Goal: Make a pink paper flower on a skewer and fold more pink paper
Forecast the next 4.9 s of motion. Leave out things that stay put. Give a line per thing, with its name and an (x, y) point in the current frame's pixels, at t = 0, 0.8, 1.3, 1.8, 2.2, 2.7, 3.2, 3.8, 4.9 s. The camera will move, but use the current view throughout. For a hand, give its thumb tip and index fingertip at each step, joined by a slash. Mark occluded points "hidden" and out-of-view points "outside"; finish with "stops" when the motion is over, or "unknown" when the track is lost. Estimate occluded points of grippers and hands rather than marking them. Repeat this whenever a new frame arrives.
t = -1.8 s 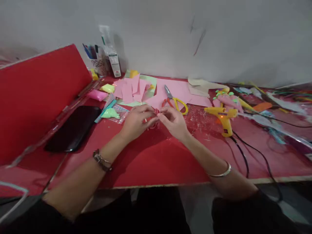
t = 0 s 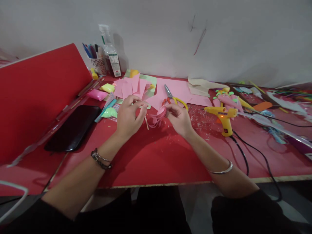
yellow hot glue gun: (224, 116) (224, 116) (224, 116) (224, 116) (224, 116) (233, 107) (187, 123) (182, 125) (183, 125)
curled pink paper petal bundle: (161, 112) (167, 120) stops
curled pink paper petal bundle: (154, 122) (154, 122) (155, 118) (159, 119) (157, 130) (148, 131) (149, 138) stops
left hand: (145, 105)/(148, 108) (155, 119)/(151, 118) (151, 121)/(151, 116) (152, 116)/(154, 118) (149, 122)/(151, 125) (144, 125)/(146, 127) (146, 131)/(147, 133) (146, 128)/(147, 129) (146, 128)/(147, 130)
right hand: (162, 110)/(161, 114) (171, 108)/(165, 110) (172, 106)/(169, 109) (203, 141)/(202, 147) (215, 128)/(222, 124) (217, 119)/(226, 115) (188, 136)/(192, 132) (187, 136)/(189, 135) (189, 136)/(189, 135)

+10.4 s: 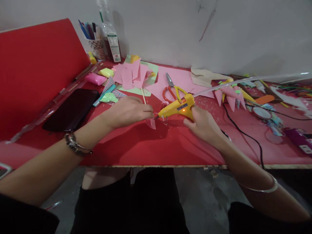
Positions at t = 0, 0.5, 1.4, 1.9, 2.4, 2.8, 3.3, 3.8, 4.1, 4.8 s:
yellow hot glue gun: (180, 107) (179, 107) (180, 113) (179, 115) (183, 117) (230, 101) (227, 103) stops
curled pink paper petal bundle: (151, 123) (151, 123) (151, 122) (151, 121) (151, 121) (150, 119) (153, 117) (146, 120) (147, 122) (147, 122)
left hand: (148, 112)/(151, 117) (147, 112)/(150, 117) (148, 112)/(148, 117) (146, 112)/(148, 117) (146, 112)/(147, 117) (146, 112)/(146, 114) (148, 112)/(148, 115) (141, 114)/(142, 118) stops
right hand: (186, 118)/(186, 117) (185, 119)/(185, 117) (187, 123)/(185, 120) (186, 125)/(184, 123) (186, 128)/(187, 125) (221, 112)/(221, 110) (221, 113)/(225, 105) (223, 119)/(230, 117) (187, 111)/(189, 121) (166, 106)/(168, 102)

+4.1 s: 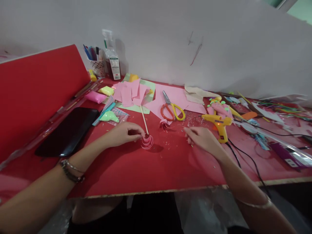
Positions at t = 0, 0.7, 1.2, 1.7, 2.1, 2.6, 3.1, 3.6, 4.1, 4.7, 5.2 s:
curled pink paper petal bundle: (165, 124) (160, 124) (155, 129) (157, 132) (155, 132) (155, 129) (154, 136) (155, 139) (155, 137) (155, 136) (154, 139)
curled pink paper petal bundle: (147, 142) (147, 142) (148, 142) (151, 146) (151, 146) (151, 147) (150, 145) stops
left hand: (141, 135)/(142, 139) (142, 135)/(144, 139) (142, 135)/(143, 139) (145, 139)/(147, 143) (145, 140)/(147, 144) (145, 140)/(148, 144) (144, 138)/(147, 141) (144, 137)/(145, 141) stops
right hand: (184, 129)/(187, 139) (165, 124)/(167, 121) (164, 129)/(161, 128) (161, 131)/(155, 127) (160, 126)/(156, 126) (161, 126)/(160, 130) (159, 134)/(161, 136) (157, 135)/(159, 137) (159, 134)/(162, 137) (161, 134)/(163, 136) (159, 136)/(161, 137)

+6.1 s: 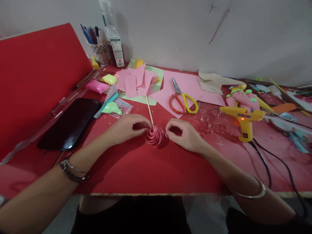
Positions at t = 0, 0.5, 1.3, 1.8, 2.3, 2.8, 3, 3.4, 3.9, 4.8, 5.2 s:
curled pink paper petal bundle: (160, 134) (160, 134) (160, 131) (160, 132) (161, 129) (160, 127) (160, 127) (160, 128) (159, 136) stops
left hand: (147, 128)/(149, 129) (151, 132)/(150, 131) (152, 132)/(152, 135) (154, 133)/(152, 136) (154, 130)/(154, 132) (154, 129)/(154, 132) (155, 130)/(155, 133) (155, 130)/(154, 135) (154, 131)/(153, 133) (156, 131)/(153, 134) (155, 129)/(152, 132)
right hand: (168, 133)/(169, 135) (167, 130)/(164, 129) (164, 132)/(164, 133) (163, 131)/(162, 133) (166, 131)/(165, 136) (164, 132)/(165, 138) (164, 132)/(165, 138) (165, 132)/(165, 138) (163, 134)/(163, 137) (162, 133)/(159, 135) (163, 133)/(160, 135)

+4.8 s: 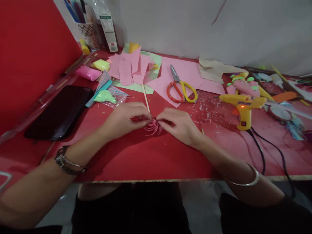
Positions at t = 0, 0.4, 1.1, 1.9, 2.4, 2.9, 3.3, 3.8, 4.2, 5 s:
curled pink paper petal bundle: (156, 127) (157, 126) (159, 124) (159, 126) (159, 122) (159, 120) (162, 122) (161, 124) (161, 124) (161, 127)
curled pink paper petal bundle: (150, 128) (150, 128) (150, 124) (151, 126) (151, 125) (152, 123) (155, 122) (156, 124) stops
left hand: (152, 119)/(149, 122) (151, 117)/(148, 120) (143, 106)/(140, 113) (140, 106)/(144, 107) (142, 107)/(146, 107) (144, 110)/(147, 106) (150, 120)/(144, 117) (153, 129)/(151, 123) (152, 127)/(147, 124) (151, 126)/(145, 125)
right hand: (159, 121)/(156, 124) (159, 121)/(157, 124) (153, 134)/(152, 113) (153, 139)/(149, 120) (155, 130)/(152, 118) (155, 128)/(154, 116) (157, 135)/(155, 112) (162, 135)/(155, 119) (158, 132)/(151, 118) (157, 132)/(151, 123)

